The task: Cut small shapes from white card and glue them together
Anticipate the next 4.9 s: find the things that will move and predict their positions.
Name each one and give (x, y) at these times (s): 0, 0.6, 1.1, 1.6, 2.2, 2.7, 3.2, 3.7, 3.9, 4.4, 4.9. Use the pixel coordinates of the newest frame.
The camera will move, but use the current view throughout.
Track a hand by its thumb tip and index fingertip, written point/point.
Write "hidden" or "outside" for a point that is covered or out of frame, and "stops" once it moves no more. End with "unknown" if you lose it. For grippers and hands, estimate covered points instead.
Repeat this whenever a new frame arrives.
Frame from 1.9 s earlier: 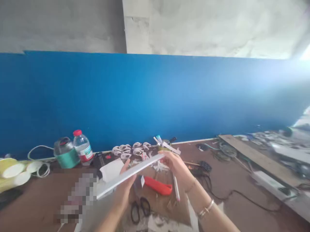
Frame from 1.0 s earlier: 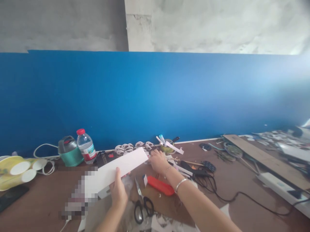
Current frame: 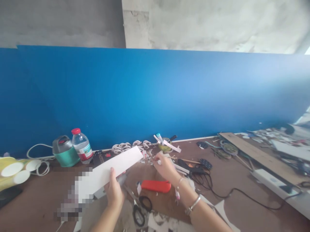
right hand: (156, 162)/(155, 162) (156, 167)/(154, 167) (164, 159)/(161, 157) (164, 157)/(162, 156) (156, 170)/(153, 170) (160, 165)/(153, 158) (148, 162)/(145, 164) (148, 161)/(145, 162) (148, 159)/(145, 160) (151, 160)/(145, 162) (161, 164)/(158, 166)

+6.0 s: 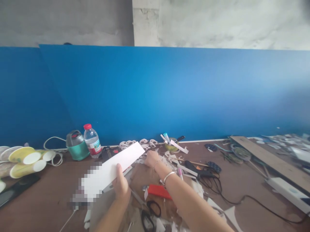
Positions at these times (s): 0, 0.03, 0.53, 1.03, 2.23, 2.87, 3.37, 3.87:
long white card strip: (114, 168) (114, 168) (117, 166) (125, 163) hidden (130, 163) stops
red utility knife: (159, 191) (159, 191) (159, 191) (159, 189) (154, 161) stops
left hand: (119, 164)/(125, 166) (119, 164)/(125, 166) (121, 164)/(125, 164) (134, 163)/(136, 166) unknown
right hand: (144, 160)/(145, 157) (144, 160)/(146, 157) (155, 169)/(152, 169) (166, 194)/(159, 188) (155, 166)/(153, 171) stops

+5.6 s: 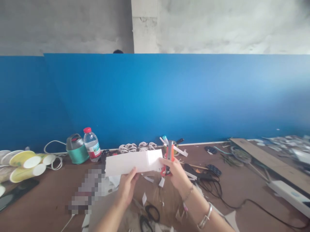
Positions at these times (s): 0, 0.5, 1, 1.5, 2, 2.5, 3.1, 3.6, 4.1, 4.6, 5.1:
long white card strip: (134, 163) (122, 177) (120, 171) (113, 187) stops
small white card square: hidden (154, 160) (152, 163) (150, 166) (142, 167) (139, 167) (138, 169) (142, 170) (150, 172) stops
red utility knife: (170, 156) (169, 157) (167, 157) (164, 158) (167, 162) (171, 159) (161, 169) (171, 165) (174, 172) (171, 173) (170, 173)
left hand: (138, 168)/(136, 169) (137, 172)/(133, 170) (128, 164)/(134, 175) (148, 174)/(149, 171) (139, 168)/(139, 173) (136, 168)/(136, 170) (134, 168)/(135, 168) (139, 170)/(140, 170) (146, 174)/(146, 171) (144, 172)/(145, 166) (145, 173)/(144, 168)

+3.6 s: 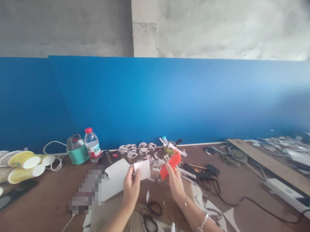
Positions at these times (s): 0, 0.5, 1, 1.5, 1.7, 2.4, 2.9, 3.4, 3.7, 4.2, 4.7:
small white card square: (142, 170) (150, 172) (150, 173) (150, 172) (151, 173) (152, 174) (152, 174) stops
red utility knife: (170, 165) (174, 171) (171, 172) (170, 172) (170, 172) (168, 174) (168, 174) (168, 174) (169, 175) (169, 173) (170, 172)
left hand: (140, 170)/(141, 170) (146, 174)/(146, 171) (144, 172)/(145, 167) (146, 173)/(144, 168) (145, 173)/(144, 166) (146, 174)/(146, 167) (145, 174)/(147, 168) (145, 175)/(147, 168) stops
right hand: (166, 164)/(163, 171) (159, 171)/(162, 171) (157, 174)/(160, 174) (157, 174)/(159, 173) (156, 174)/(159, 173) (155, 177)/(156, 174) (155, 177)/(156, 175) (155, 177)/(156, 177) (155, 178)/(156, 177) (156, 176)/(156, 175) (157, 173)/(158, 175)

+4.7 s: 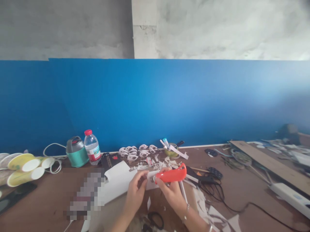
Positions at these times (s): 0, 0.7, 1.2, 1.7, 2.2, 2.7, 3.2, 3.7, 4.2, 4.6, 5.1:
small white card square: (153, 180) (153, 179) (153, 178) (153, 177) (153, 177) (153, 178) (153, 179) (151, 175) (151, 171) stops
red utility knife: (171, 175) (173, 173) (173, 172) (174, 171) (175, 170) (177, 169) (180, 167) (179, 176) (172, 180) stops
left hand: (147, 178)/(149, 173) (147, 178)/(148, 174) (147, 178)/(148, 174) (146, 178)/(146, 174) (146, 178)/(146, 175) (146, 178)/(146, 174) (146, 178)/(146, 174) (145, 176)/(142, 172) (147, 177)/(142, 175) stops
right hand: (158, 177)/(159, 178) (158, 175)/(159, 176) (159, 173)/(159, 175) (162, 170)/(161, 172) (162, 169)/(162, 172) (164, 168)/(162, 173) (167, 167)/(166, 170) (162, 175)/(167, 178) (156, 180)/(159, 181) stops

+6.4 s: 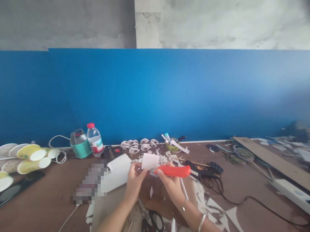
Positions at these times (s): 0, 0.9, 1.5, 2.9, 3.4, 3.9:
small white card square: (150, 162) (150, 162) (150, 163) (150, 168) (151, 169) (152, 173)
left hand: (147, 168)/(142, 168) (146, 168)/(141, 167) (145, 167)/(141, 166) (145, 167)/(144, 162) (145, 168)/(145, 162) (147, 169)/(147, 163)

